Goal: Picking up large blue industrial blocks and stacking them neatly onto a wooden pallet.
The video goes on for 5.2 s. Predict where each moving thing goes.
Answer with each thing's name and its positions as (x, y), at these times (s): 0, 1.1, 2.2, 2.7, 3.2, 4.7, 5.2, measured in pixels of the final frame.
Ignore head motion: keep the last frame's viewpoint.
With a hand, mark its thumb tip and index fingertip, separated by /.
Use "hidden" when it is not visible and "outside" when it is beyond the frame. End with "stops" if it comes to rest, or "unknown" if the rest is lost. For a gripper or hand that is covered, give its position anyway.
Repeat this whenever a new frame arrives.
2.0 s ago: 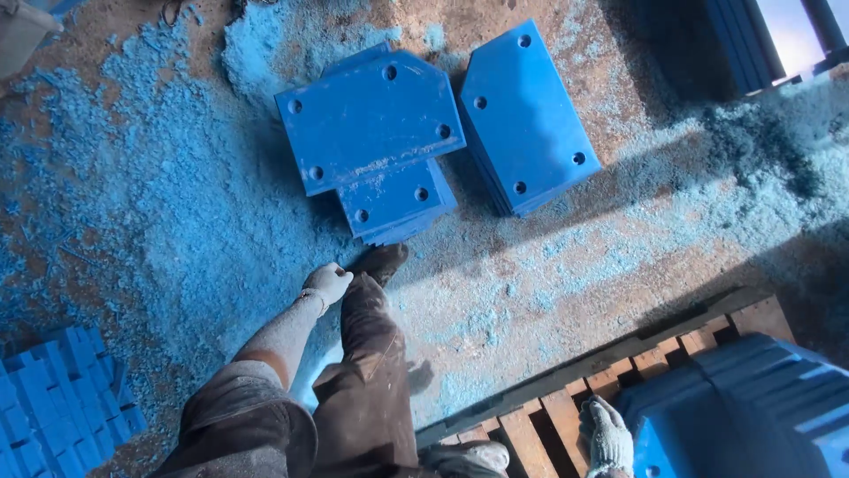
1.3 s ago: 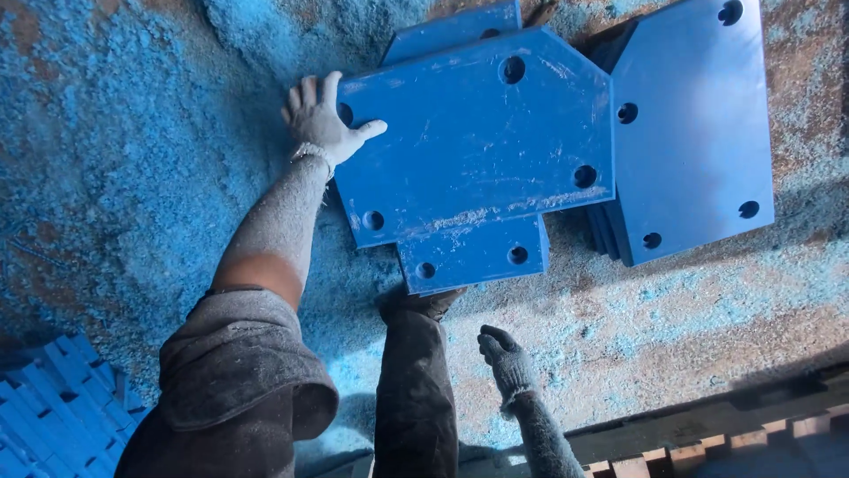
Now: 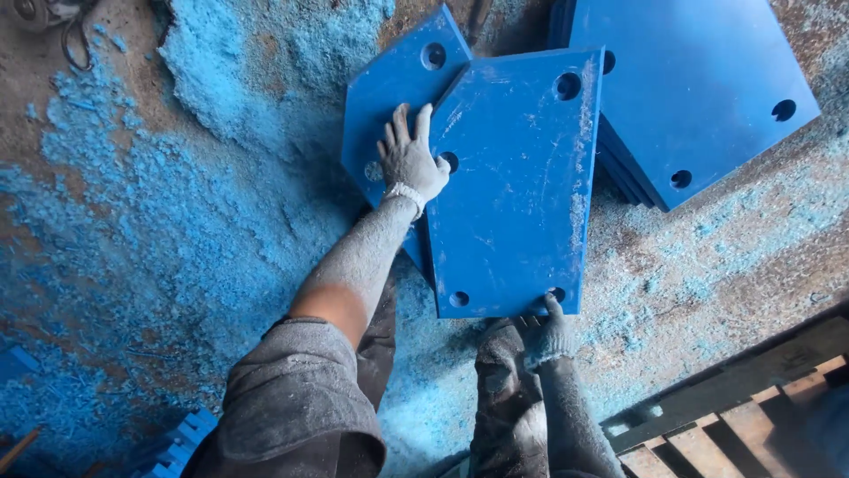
bunch of blue plastic plates: (512, 186) (500, 196) (543, 305) (754, 399) (817, 394) outside outside
left hand: (434, 158)/(419, 105) (465, 82)/(432, 82) (438, 170)/(426, 181) (732, 243)/(709, 253) (780, 258)/(771, 266) outside/(811, 326) (682, 312)/(660, 302)
right hand: (547, 294)/(542, 297) (587, 259)/(575, 280) (617, 382)/(569, 379) outside/(702, 464) (796, 475)/(785, 473) (822, 439)/(793, 440) (691, 411)/(674, 406)

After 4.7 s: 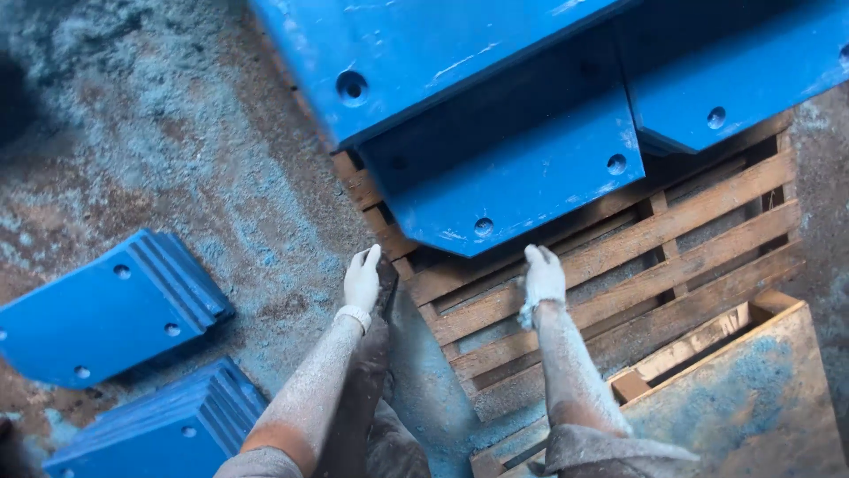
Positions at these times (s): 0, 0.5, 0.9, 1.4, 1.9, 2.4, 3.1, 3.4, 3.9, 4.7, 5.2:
bunch of blue plastic plates: (139, 449) (139, 449) (139, 449) (227, 441) (242, 455) outside (347, 441) (386, 390) (471, 302) (643, 135) (651, 126)
left hand: (377, 247)/(376, 252) (326, 382)/(322, 385) outside outside outside outside outside/(232, 466) (251, 400)/(273, 385) (337, 304)/(356, 296) (525, 154)/(523, 164) (556, 150)/(527, 158)
right hand: (529, 247)/(542, 250) (462, 357)/(468, 351) (415, 404)/(429, 389) (287, 459)/(313, 443) (252, 430)/(299, 415) (314, 406)/(347, 406) (476, 400)/(472, 393) (543, 355)/(531, 357) (635, 263)/(610, 280) (789, 56)/(757, 105) (755, 83)/(758, 85)

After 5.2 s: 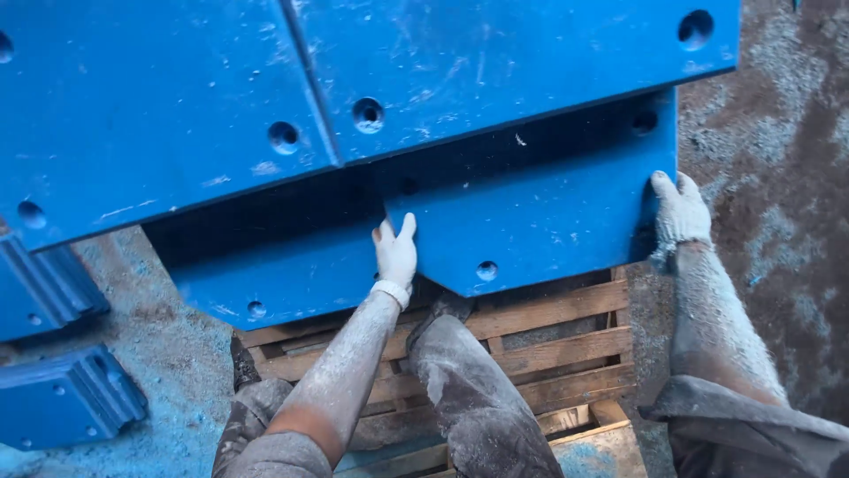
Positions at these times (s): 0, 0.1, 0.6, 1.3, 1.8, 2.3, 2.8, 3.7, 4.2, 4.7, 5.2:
bunch of blue plastic plates: (531, 206) (536, 204) (575, 199) (603, 173) stops
bunch of blue plastic plates: (46, 409) (46, 409) (46, 409) (46, 409) (46, 409) (46, 409) (74, 438) (92, 448) outside (180, 461) (244, 340)
left hand: (412, 216)/(394, 215) (426, 223)/(407, 212) (456, 236)/(420, 225) (340, 353)/(350, 342) outside outside (65, 469)/(69, 465) (7, 475)/(44, 469) outside (50, 422)/(84, 404) (119, 327)/(156, 326)
right hand: (656, 178)/(669, 178) (666, 175)/(682, 170) (702, 159)/(712, 167) (599, 412)/(612, 409) (332, 420)/(351, 413) outside (129, 448)/(161, 435) (120, 417)/(167, 414) (199, 472)/outside outside/(321, 474) (350, 345)/(371, 367)

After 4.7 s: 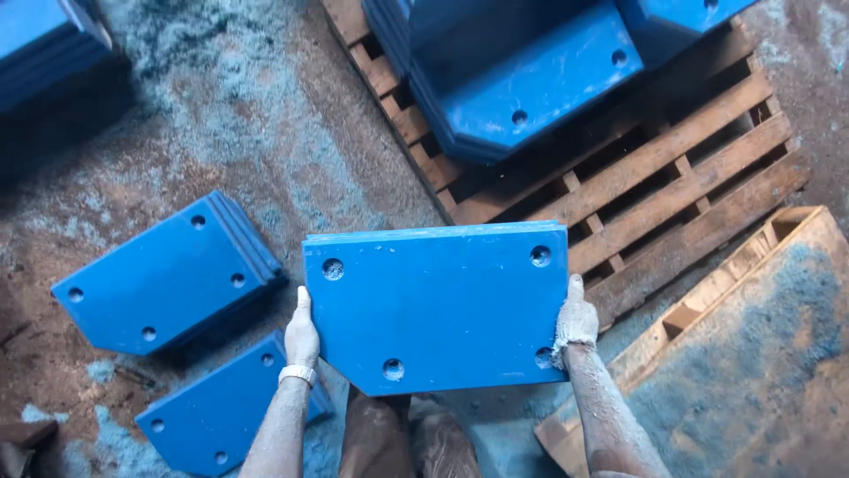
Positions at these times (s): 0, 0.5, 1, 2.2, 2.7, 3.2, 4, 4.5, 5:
bunch of blue plastic plates: (435, 312) (467, 164) (482, 124) (502, 80) stops
bunch of blue plastic plates: (219, 412) (219, 412) (219, 412) (219, 412) (219, 412) (266, 378) (271, 371) (299, 403) (326, 417)
left hand: (306, 291)/(310, 299) (353, 183)/(363, 206) (378, 147)/(384, 175) (344, 353)/(346, 364) outside (212, 445)/(213, 448) (190, 454)/(209, 456) (199, 457)/(226, 461) (179, 465)/(205, 443)
right hand: (567, 280)/(566, 297) (586, 113)/(587, 162) (577, 132)/(580, 158) (477, 278)/(483, 282) (410, 346)/(423, 342) (340, 346)/(360, 340) (321, 327)/(355, 325) (368, 357)/(392, 366) (461, 358)/(452, 365)

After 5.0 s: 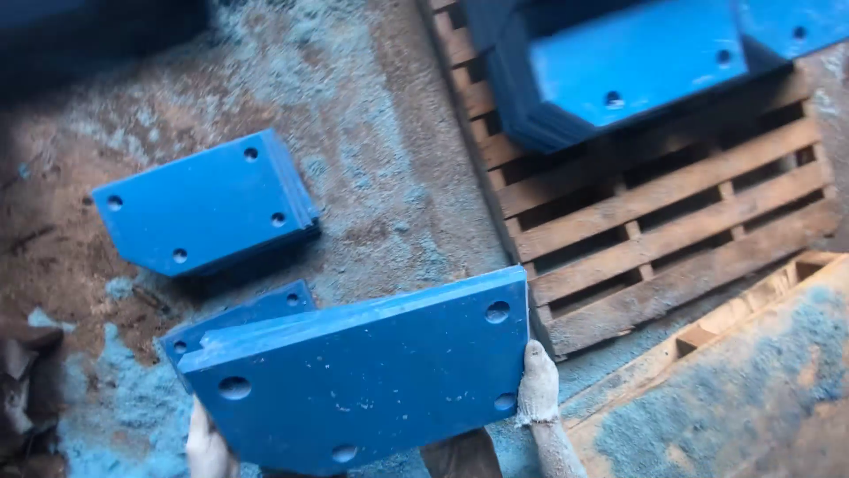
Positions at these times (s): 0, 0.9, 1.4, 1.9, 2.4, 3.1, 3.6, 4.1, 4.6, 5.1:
bunch of blue plastic plates: (371, 378) (700, 157) (787, 28) (779, 22) (796, 13) (796, 13) hidden hidden hidden hidden
blue plastic plate: (239, 321) (239, 321) (239, 321) (239, 321) (239, 321) (239, 321) (239, 321) (239, 321) (285, 368) (281, 365)
left hand: (195, 401)/(224, 381) (518, 166)/(507, 157) (641, 39)/(629, 57) (683, 43)/(651, 51) (688, 79)/(655, 84) (391, 331)/(387, 338) (413, 426)/(415, 427) (344, 447)/(349, 446) (302, 441)/(310, 438) (320, 417)/(330, 414)
right hand: (530, 343)/(513, 348) (836, 150)/(792, 189) outside outside outside (691, 183)/(692, 197) (580, 239)/(581, 248) (443, 328)/(456, 321) (345, 312)/(334, 295) (346, 312)/(344, 301)

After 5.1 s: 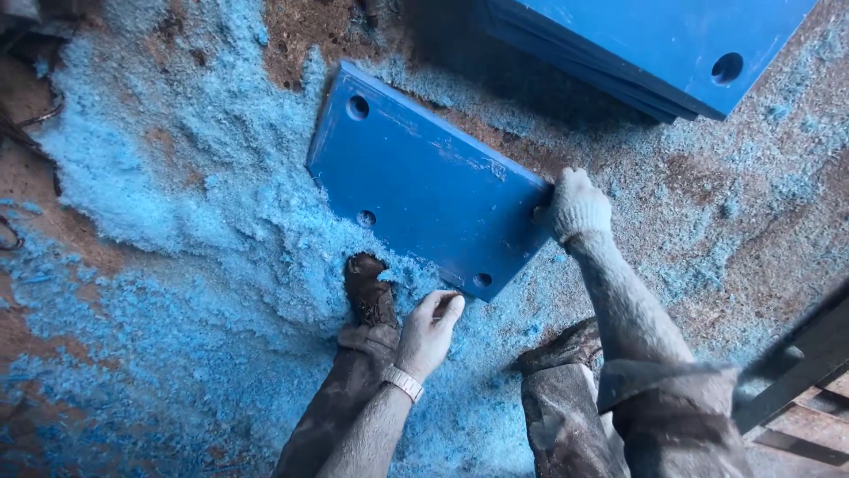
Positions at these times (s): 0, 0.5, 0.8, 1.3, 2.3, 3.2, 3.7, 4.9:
blue plastic plate: (427, 183) (401, 273) (425, 368) (511, 297) (578, 2) (526, 68) (458, 120) outside
left hand: (460, 303)/(458, 302) (367, 275)/(371, 275) (354, 253)/(359, 255) (347, 187)/(357, 198) outside outside/(372, 26) (330, 16)/(337, 60) outside
right hand: (553, 203)/(564, 188) (472, 363)/(485, 323) (496, 418)/(510, 370) (680, 348)/(691, 284) (748, 30)/(715, 82) (702, 41)/(670, 98) (648, 131)/(615, 155) outside

